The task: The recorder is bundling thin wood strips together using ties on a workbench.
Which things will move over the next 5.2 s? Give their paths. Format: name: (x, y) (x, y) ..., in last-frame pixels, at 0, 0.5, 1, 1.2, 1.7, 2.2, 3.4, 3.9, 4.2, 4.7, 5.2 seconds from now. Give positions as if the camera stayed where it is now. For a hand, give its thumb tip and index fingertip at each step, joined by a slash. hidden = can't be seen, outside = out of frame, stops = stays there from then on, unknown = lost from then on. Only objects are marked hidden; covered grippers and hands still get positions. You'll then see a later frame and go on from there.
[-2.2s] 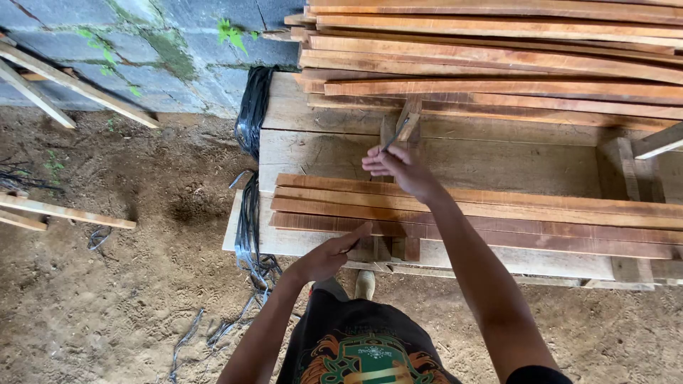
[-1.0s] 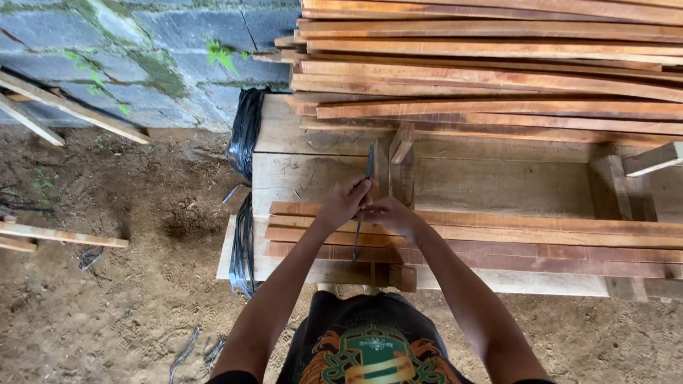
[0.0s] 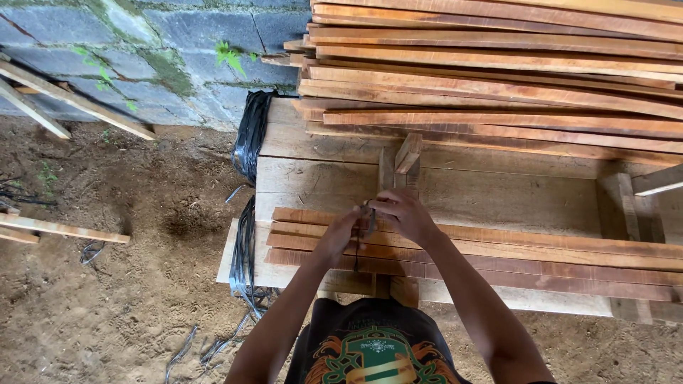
left hand: (360, 206)/(370, 216) (325, 213)/(332, 218) (356, 198)/(363, 213) (358, 216)/(362, 230) (361, 221)/(367, 235) (359, 230)/(369, 240) (353, 202)/(361, 216) (356, 210)/(362, 225) stops
right hand: (379, 213)/(369, 203) (398, 192)/(397, 193) (367, 169)/(377, 176) (380, 163)/(380, 179) (349, 186)/(354, 194) (351, 185)/(353, 194) (358, 172)/(365, 185) (351, 186)/(358, 193) (356, 189)/(358, 200) (351, 187)/(357, 202) (352, 179)/(354, 195)

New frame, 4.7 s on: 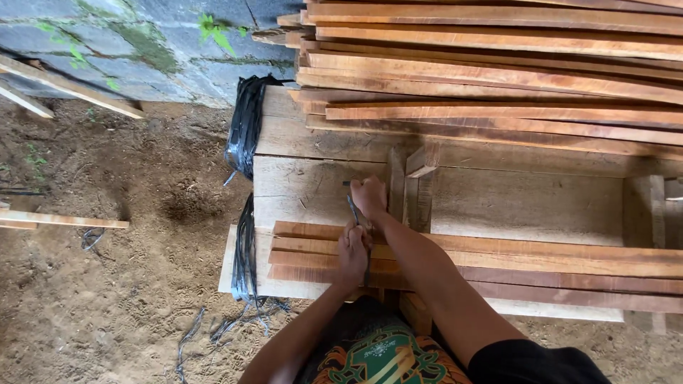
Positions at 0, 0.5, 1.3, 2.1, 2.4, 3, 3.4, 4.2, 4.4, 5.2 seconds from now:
black plastic tie: (363, 227) (362, 218) (370, 233) (370, 236) (374, 240) (368, 232) stops
left hand: (356, 223)/(365, 241) (358, 217)/(368, 235) (366, 185)/(367, 195) (371, 206)/(369, 217) (371, 201)/(374, 217) (371, 213)/(367, 206) (369, 210)/(367, 207) (370, 208)/(366, 208) (369, 213)/(367, 209) (366, 213)/(352, 204)
right hand: (355, 185)/(361, 200) (356, 177)/(358, 194) (382, 235)/(371, 219) (380, 236)/(367, 221) (388, 236)/(376, 226) (358, 174)/(353, 170) (372, 203)/(377, 189) (372, 213)/(370, 211) (368, 216)/(370, 214) (374, 212)/(372, 218)

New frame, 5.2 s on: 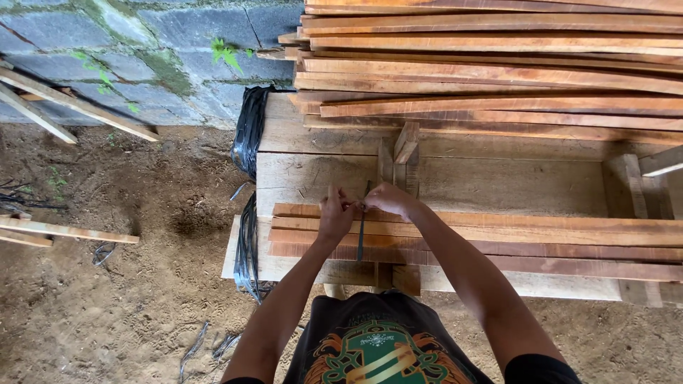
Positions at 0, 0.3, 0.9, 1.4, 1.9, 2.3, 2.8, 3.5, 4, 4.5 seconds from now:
left hand: (359, 205)/(345, 197) (360, 207)/(355, 205) (359, 208)/(361, 205) (363, 210)/(360, 207) (357, 213)/(354, 217) (358, 219)/(353, 228) (331, 210)/(326, 205) (267, 205)/(266, 201) (245, 223)/(243, 227) (224, 211)/(226, 216)
right hand: (367, 206)/(365, 212) (370, 205)/(368, 212) (368, 206)/(366, 209) (369, 206)/(365, 208) (372, 196)/(369, 196) (365, 192)/(364, 193) (354, 189)/(352, 180) (319, 205)/(330, 205) (319, 205)/(330, 212) (317, 206)/(330, 205)

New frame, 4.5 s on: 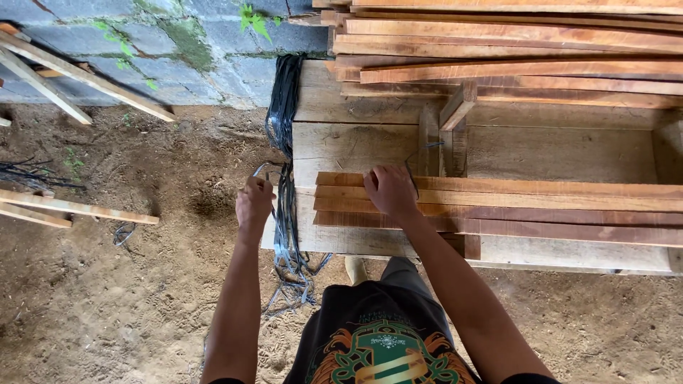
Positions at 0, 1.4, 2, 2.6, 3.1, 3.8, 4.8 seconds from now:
black plastic tie: (267, 187) (509, 181) (577, 161) (676, 142) (666, 131) (619, 172) (673, 200)
left hand: (265, 183)/(266, 189) (508, 180)/(512, 176) (549, 165)/(546, 164) (674, 226)/(655, 190) (615, 239)/(657, 199) (600, 272)/(599, 264) (653, 267)/(667, 263)
right hand: (364, 174)/(374, 175) (572, 207)/(576, 162) outside (656, 162)/(653, 168) (634, 172)/(627, 175) (627, 185)/(614, 189) outside/(680, 162)

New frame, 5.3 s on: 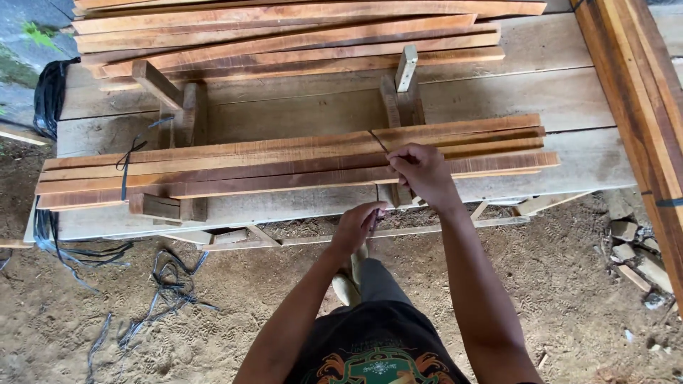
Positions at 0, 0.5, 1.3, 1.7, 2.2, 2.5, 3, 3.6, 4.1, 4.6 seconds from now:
black plastic tie: (382, 149) (384, 149) (378, 126) (377, 132) (372, 134) (373, 138) (379, 140) stops
left hand: (373, 215)/(386, 204) (377, 161)/(385, 150) (379, 119)/(376, 120) (373, 126)/(377, 136) (373, 115)/(381, 123) (363, 143)/(367, 142) (363, 120)/(372, 121) (374, 130)/(384, 148) (363, 136)/(369, 156) (372, 137)/(370, 157)
right hand: (396, 162)/(390, 160) (393, 122)/(388, 119) (383, 114)/(382, 112) (385, 113)/(381, 112) (387, 116)/(376, 110) (392, 127)/(387, 126) (381, 89)/(371, 96) (367, 91)/(365, 107) (352, 112)/(359, 122) (353, 102)/(357, 116)

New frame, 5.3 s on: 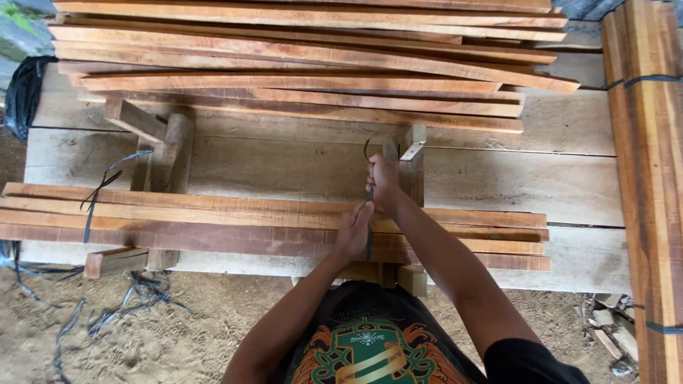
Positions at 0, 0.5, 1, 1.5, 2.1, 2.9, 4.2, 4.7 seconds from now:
left hand: (366, 199)/(368, 225) (358, 206)/(356, 230) (360, 205)/(357, 231) (362, 179)/(361, 185) (355, 179)/(359, 179) (368, 184)/(369, 193) (371, 192)/(369, 193) (366, 202)/(363, 191)
right hand: (371, 159)/(376, 168) (353, 169)/(356, 178) (357, 169)/(358, 179) (389, 175)/(387, 188) (373, 210)/(371, 203) (390, 194)/(385, 212) (374, 201)/(370, 187) (374, 193)/(369, 191)

